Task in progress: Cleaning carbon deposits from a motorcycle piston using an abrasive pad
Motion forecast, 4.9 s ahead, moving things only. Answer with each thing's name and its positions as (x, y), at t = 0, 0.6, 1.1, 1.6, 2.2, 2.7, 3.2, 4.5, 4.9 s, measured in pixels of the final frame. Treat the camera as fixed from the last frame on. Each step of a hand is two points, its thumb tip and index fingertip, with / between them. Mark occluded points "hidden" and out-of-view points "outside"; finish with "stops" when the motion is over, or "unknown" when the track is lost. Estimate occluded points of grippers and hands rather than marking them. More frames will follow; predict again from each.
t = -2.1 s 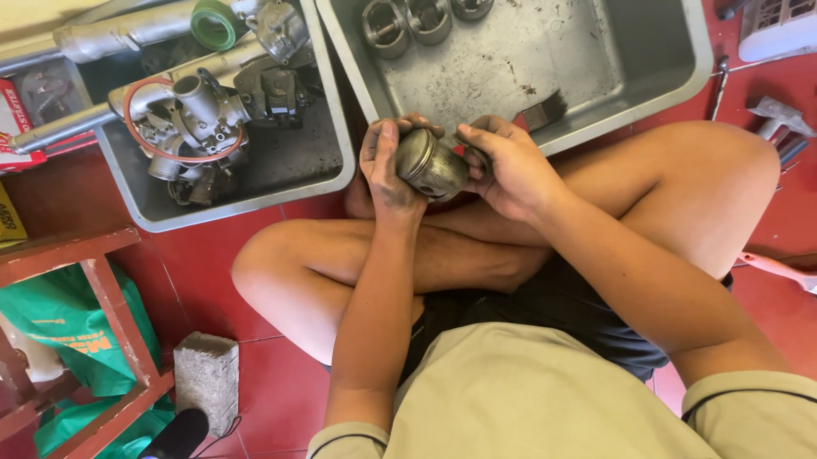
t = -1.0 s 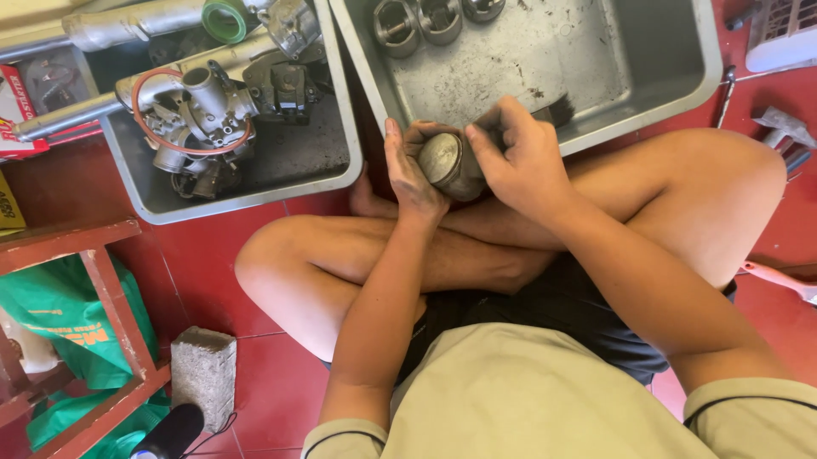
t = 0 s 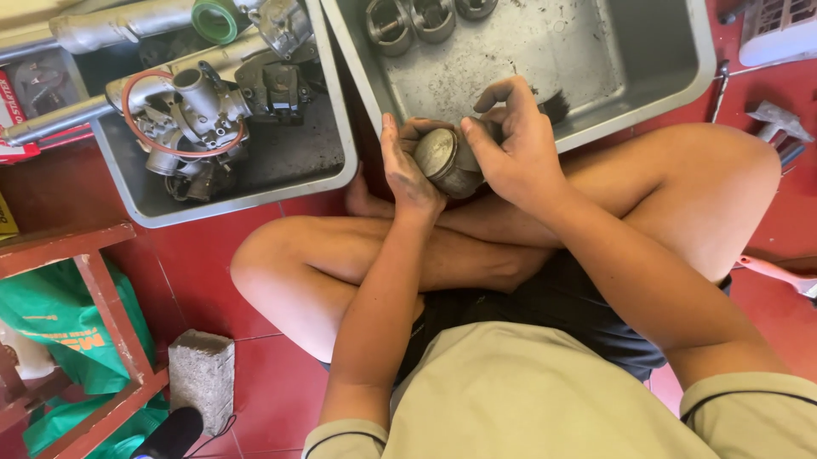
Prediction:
dark abrasive pad: (477, 144) (473, 156) (478, 151) (485, 134) (482, 148) (479, 143) (483, 140) (493, 140) (497, 136)
left hand: (380, 123)/(436, 132) (388, 117)/(446, 125) (389, 122)/(438, 127) (383, 116)/(435, 127) (387, 110)/(451, 127) stops
right hand: (468, 128)/(485, 105) (458, 141)/(475, 136) (464, 144)/(480, 129) (464, 133)/(480, 110) (460, 140)/(481, 130) (479, 120)/(495, 102) (487, 120)/(501, 107) (474, 136)/(492, 126) (479, 124)/(500, 119)

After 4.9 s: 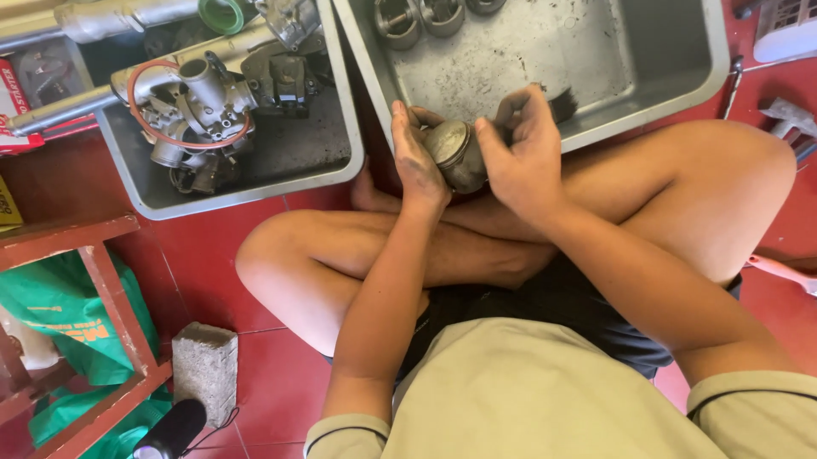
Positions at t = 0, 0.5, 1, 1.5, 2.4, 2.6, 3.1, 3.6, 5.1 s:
dark abrasive pad: (499, 133) (498, 131) (482, 138) (499, 132) (482, 139) (485, 141) (481, 157) (495, 133) (484, 139)
left hand: (389, 106)/(437, 118) (388, 107)/(435, 125) (389, 111)/(428, 129) (392, 110)/(430, 125) (392, 113)/(429, 125) (397, 112)/(431, 125) (386, 106)/(441, 129) (359, 117)/(431, 115) (384, 124)/(443, 132)
right hand: (481, 120)/(503, 115) (478, 125)/(494, 114) (484, 116)/(499, 103) (481, 128)/(496, 111) (484, 119)/(498, 100) (487, 120)/(499, 102) (473, 133)/(485, 117) (497, 109)/(503, 103) (489, 117)/(501, 101)

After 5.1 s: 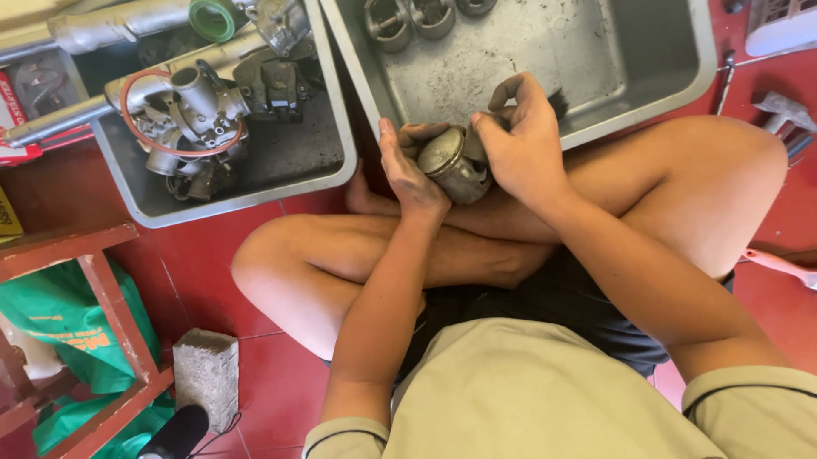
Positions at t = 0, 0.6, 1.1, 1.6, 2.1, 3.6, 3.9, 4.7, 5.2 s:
dark abrasive pad: (477, 142) (479, 139) (493, 137) (496, 137) (478, 141) (474, 160) (476, 152) (478, 146) (470, 169)
left hand: (377, 128)/(437, 135) (410, 124)/(458, 122) (414, 125)/(454, 125) (435, 144)/(455, 116) (436, 146)/(454, 120) (433, 135)/(450, 111) (435, 133)/(449, 110) (430, 144)/(444, 118) (431, 136)/(440, 111)
right hand: (481, 120)/(494, 104) (485, 120)/(501, 110) (476, 131)/(493, 121) (478, 136)/(492, 122) (485, 117)/(498, 103) (466, 141)/(483, 130) (479, 125)/(494, 112) (483, 121)/(496, 103) (467, 145)/(482, 129)

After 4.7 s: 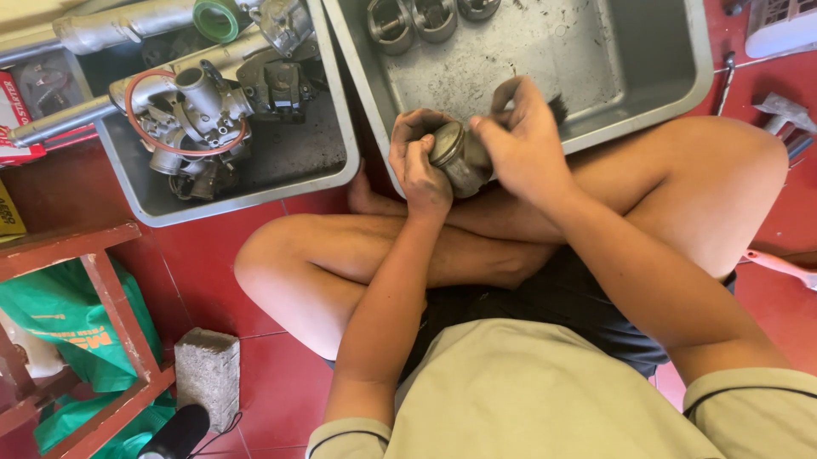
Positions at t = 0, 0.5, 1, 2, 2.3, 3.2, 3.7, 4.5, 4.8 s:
metal piston: (460, 158) (455, 159) (456, 161) (456, 166) (441, 163) (447, 175) (443, 176) (445, 175) (441, 182)
dark abrasive pad: (476, 148) (467, 170) (470, 172) (491, 128) (507, 100) (508, 124) (503, 124) (491, 125) (495, 132)
left hand: (428, 146)/(441, 120) (429, 138)/(438, 113) (430, 139)/(436, 115) (424, 141)/(433, 119) (407, 119)/(439, 130) (431, 134)/(448, 141) (418, 137)/(441, 129) (419, 132)/(441, 114) (406, 135)/(441, 113)
right hand: (480, 123)/(494, 105) (465, 146)/(479, 130) (464, 147)/(480, 124) (497, 100)/(506, 79) (501, 120)/(502, 64) (486, 145)/(512, 131) (490, 149)/(506, 109) (484, 158)/(479, 111) (486, 153)/(485, 104)

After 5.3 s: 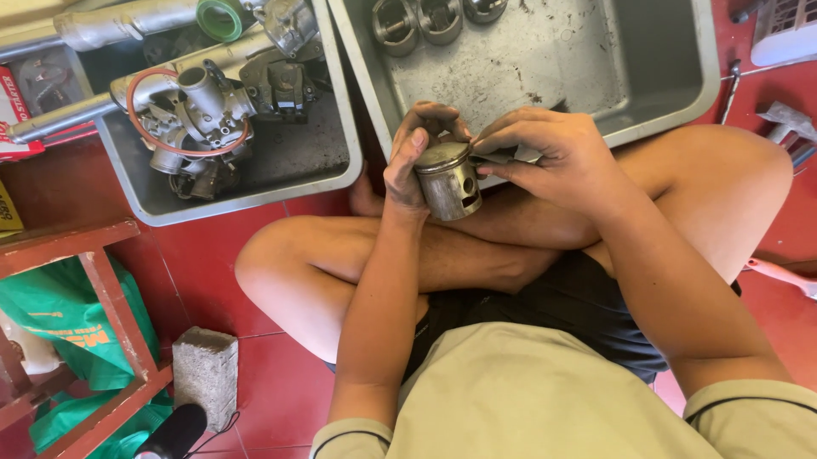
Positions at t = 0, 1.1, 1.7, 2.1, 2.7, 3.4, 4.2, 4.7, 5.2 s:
metal piston: (448, 181) (464, 181) (460, 186) (459, 182) (467, 185) (471, 190) (465, 183) (470, 184) (470, 179)
dark abrasive pad: (493, 157) (495, 124) (483, 125) (481, 125) (481, 118) (498, 113) (484, 107) (484, 112) (489, 100)
left hand: (423, 138)/(456, 119) (471, 135)/(473, 126) (459, 135)/(470, 119) (451, 127)/(461, 115) (472, 148)/(464, 109) (491, 159)/(481, 104) (456, 140)/(464, 110) (460, 142)/(465, 101) (451, 130)/(456, 109)
right hand: (480, 167)/(483, 152) (505, 125)/(519, 92) (503, 119)/(503, 102) (502, 131)/(505, 123) (526, 158)/(516, 120) (496, 140)/(502, 120) (485, 139)/(489, 126) (475, 140)/(471, 127) (477, 132)/(478, 108)

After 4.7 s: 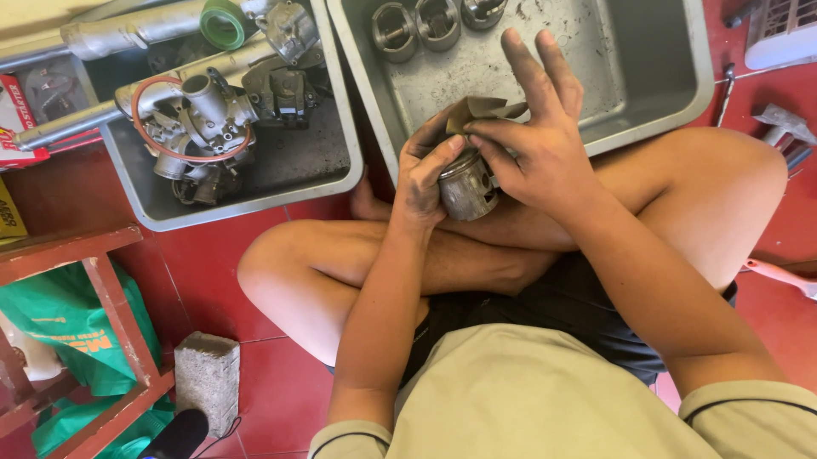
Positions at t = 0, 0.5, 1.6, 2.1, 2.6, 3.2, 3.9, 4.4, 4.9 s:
metal piston: (467, 185) (468, 180) (461, 186) (452, 177) stops
dark abrasive pad: (480, 113) (485, 102) (494, 127) (497, 159) (495, 162) (494, 168) stops
left hand: (457, 144)/(461, 103) (448, 132)/(453, 112) (470, 140)/(462, 133) (429, 113)/(453, 121) (433, 111)/(454, 125) (437, 116)/(456, 123) (436, 118)/(454, 121) (438, 115)/(459, 124) (429, 115)/(450, 120)
right hand: (472, 142)/(467, 128) (474, 133)/(474, 110) (486, 149)/(491, 129) (505, 150)/(476, 136) (509, 159)/(474, 139) (508, 168)/(472, 143) (505, 173)/(474, 146) (508, 180)/(470, 147) (507, 181)/(465, 145)

